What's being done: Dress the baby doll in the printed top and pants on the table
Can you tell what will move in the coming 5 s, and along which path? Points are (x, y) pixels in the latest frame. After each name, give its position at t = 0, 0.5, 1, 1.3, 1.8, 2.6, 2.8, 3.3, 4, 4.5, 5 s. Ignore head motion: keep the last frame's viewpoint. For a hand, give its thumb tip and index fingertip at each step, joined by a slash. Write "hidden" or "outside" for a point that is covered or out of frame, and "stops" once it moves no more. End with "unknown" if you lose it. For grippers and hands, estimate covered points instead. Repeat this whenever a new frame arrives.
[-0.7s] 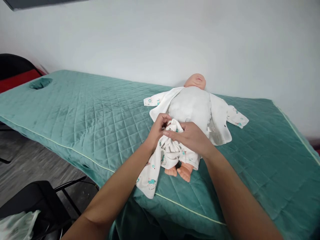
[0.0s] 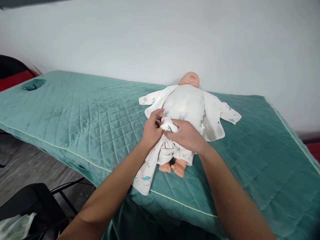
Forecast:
white printed baby pants: (165, 148) (168, 145) (169, 142) (168, 145) (169, 145) (172, 158) (176, 166) (173, 168) (171, 156) (166, 145) (171, 151)
left hand: (166, 125)/(166, 113) (168, 126)/(168, 126) (165, 129)/(166, 130) (165, 126)/(166, 129) (165, 139)/(163, 138) (171, 147)/(164, 157) (168, 167)/(164, 175) (158, 174)/(156, 176) (158, 144)/(156, 145) (158, 127)/(156, 129) (156, 138)/(156, 139)
right hand: (166, 131)/(166, 131) (177, 119)/(181, 120) (174, 120)/(176, 120) (167, 139)/(163, 128) (173, 127)/(179, 126) (169, 142)/(170, 141) (175, 144)/(171, 144) (175, 145)/(171, 148) (170, 141)/(174, 141) (171, 135)/(174, 136) (170, 133)/(171, 134)

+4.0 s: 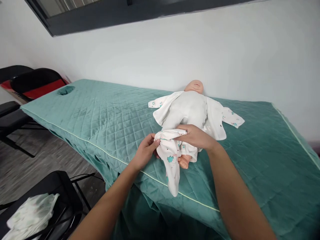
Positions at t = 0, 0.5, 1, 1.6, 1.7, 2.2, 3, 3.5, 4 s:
white printed baby pants: (173, 151) (169, 142) (173, 146) (173, 146) (172, 145) (173, 144) (176, 142) (175, 142) (174, 145)
left hand: (162, 139)/(161, 141) (164, 126)/(162, 128) (161, 135)/(161, 137) (162, 136)/(160, 142) (161, 131)/(158, 137) (158, 133)/(154, 136) (161, 135)/(160, 136) (162, 136)/(159, 136) (160, 135)/(159, 134)
right hand: (173, 137)/(177, 138) (175, 133)/(177, 135) (173, 130)/(174, 132) (175, 134)/(179, 134) (176, 133)/(179, 133) (174, 131)/(176, 130) (179, 134)/(180, 134) (175, 130)/(177, 130) (175, 143)/(175, 141)

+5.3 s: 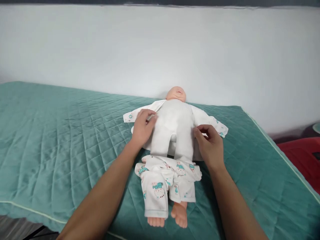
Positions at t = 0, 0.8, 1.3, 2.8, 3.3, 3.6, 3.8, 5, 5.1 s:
white printed baby pants: (166, 180) (166, 180) (167, 186) (171, 160) (171, 159) (172, 156) (173, 156) (172, 158) (172, 159)
white printed baby top: (153, 110) (148, 115) (143, 116) stops
left hand: (156, 115)/(157, 113) (154, 127)/(153, 125) (163, 179)/(158, 176) (153, 134)/(153, 130) (153, 135)/(153, 132) (155, 124)/(154, 124) (154, 124)/(155, 123) (155, 126)/(158, 124) (153, 122)/(154, 119)
right hand: (196, 128)/(196, 128) (182, 145)/(189, 159) (176, 172)/(180, 172) (196, 131)/(199, 128) (194, 133)/(195, 130) (196, 130)/(197, 130) (195, 131)/(196, 129) (191, 131)/(196, 127) (195, 128)/(199, 126)

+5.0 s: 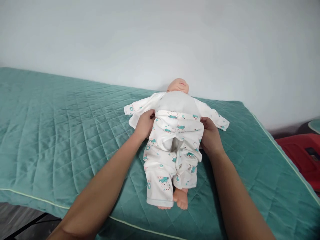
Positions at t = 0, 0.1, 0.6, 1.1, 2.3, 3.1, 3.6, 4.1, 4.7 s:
left hand: (157, 118)/(159, 116) (154, 114)/(156, 111) (169, 122)/(164, 120) (170, 98)/(165, 102) (158, 114)/(158, 112) (159, 115)/(155, 115) (155, 111)/(154, 111) (160, 121)/(162, 111) (159, 111)/(160, 111)
right hand: (193, 124)/(198, 120) (197, 121)/(201, 119) (184, 127)/(191, 125) (187, 102)/(193, 111) (192, 119)/(193, 119) (194, 119)/(195, 117) (193, 124)/(191, 120) (190, 123)/(189, 122) (189, 118)/(187, 117)

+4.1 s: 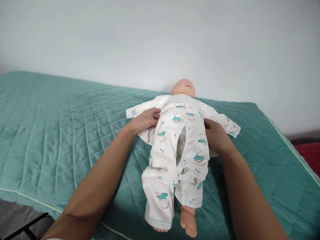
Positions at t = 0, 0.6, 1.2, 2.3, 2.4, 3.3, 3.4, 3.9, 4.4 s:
left hand: (162, 126)/(165, 115) (162, 115)/(163, 115) (164, 124)/(166, 121) (169, 118)/(170, 118) (169, 117)/(170, 116) (171, 121)/(170, 120) (170, 119)/(170, 120) (171, 116)/(171, 120) (158, 112)/(160, 110)
right hand: (195, 129)/(194, 127) (194, 123)/(192, 122) (195, 127)/(194, 123) (192, 133)/(188, 123) (191, 133)/(187, 124) unknown

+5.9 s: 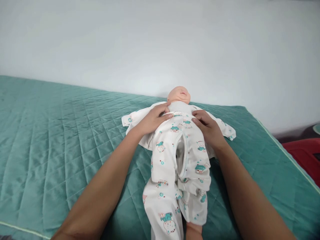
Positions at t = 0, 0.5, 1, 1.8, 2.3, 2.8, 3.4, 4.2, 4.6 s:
white printed baby pants: (178, 167) (179, 155) (177, 154) (177, 158) (181, 172) (178, 158) (178, 165) (179, 163) (178, 161)
left hand: (174, 113)/(166, 118) (169, 103)/(165, 104) (166, 105)/(172, 105) (152, 136)/(155, 133) (150, 134)/(154, 133) (151, 126)/(154, 123) (150, 122)/(153, 122) (151, 125)/(155, 124) (152, 126)/(155, 125)
right hand: (192, 119)/(193, 124) (187, 104)/(192, 110) (193, 111)/(187, 108) (202, 205)/(203, 195) outside (176, 220)/(169, 214) outside/(199, 239) outside (176, 234)/(166, 226)

